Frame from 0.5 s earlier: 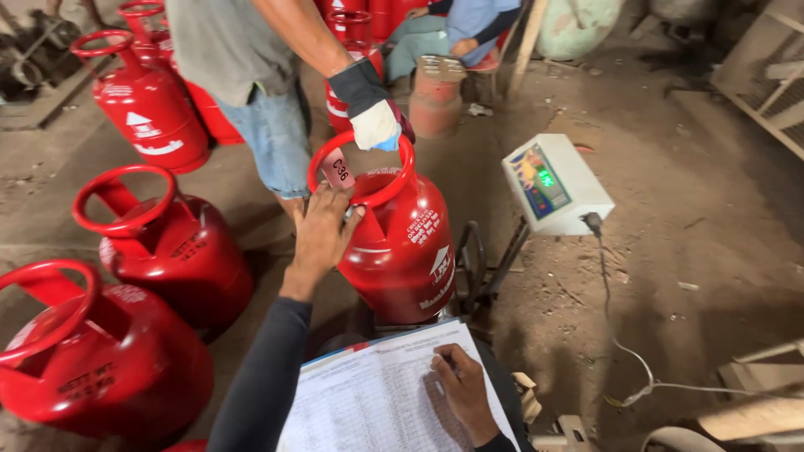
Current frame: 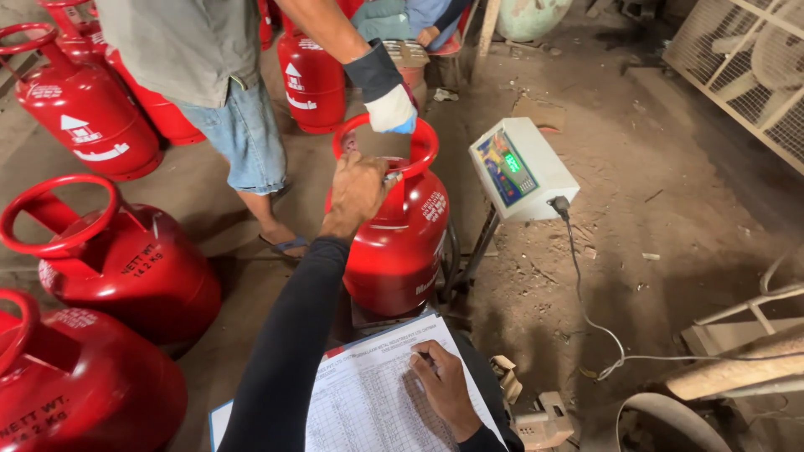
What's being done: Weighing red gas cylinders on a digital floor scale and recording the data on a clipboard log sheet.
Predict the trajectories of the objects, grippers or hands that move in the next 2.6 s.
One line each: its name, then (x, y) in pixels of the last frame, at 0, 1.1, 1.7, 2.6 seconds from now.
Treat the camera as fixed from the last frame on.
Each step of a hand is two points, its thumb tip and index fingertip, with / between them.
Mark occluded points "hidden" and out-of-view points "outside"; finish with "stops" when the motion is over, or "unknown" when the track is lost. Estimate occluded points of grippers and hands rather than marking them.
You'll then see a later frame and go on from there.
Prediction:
red gas cylinder: (389, 232) (370, 231) stops
pen: (427, 362) (422, 364) (346, 385) (358, 384)
left hand: (397, 179)/(384, 171) (326, 259)/(337, 268) (363, 371)/(372, 372) (380, 372)/(381, 369)
right hand: (412, 356)/(411, 357) (411, 358)/(405, 353) (425, 349)/(418, 335) (405, 207)/(405, 206)

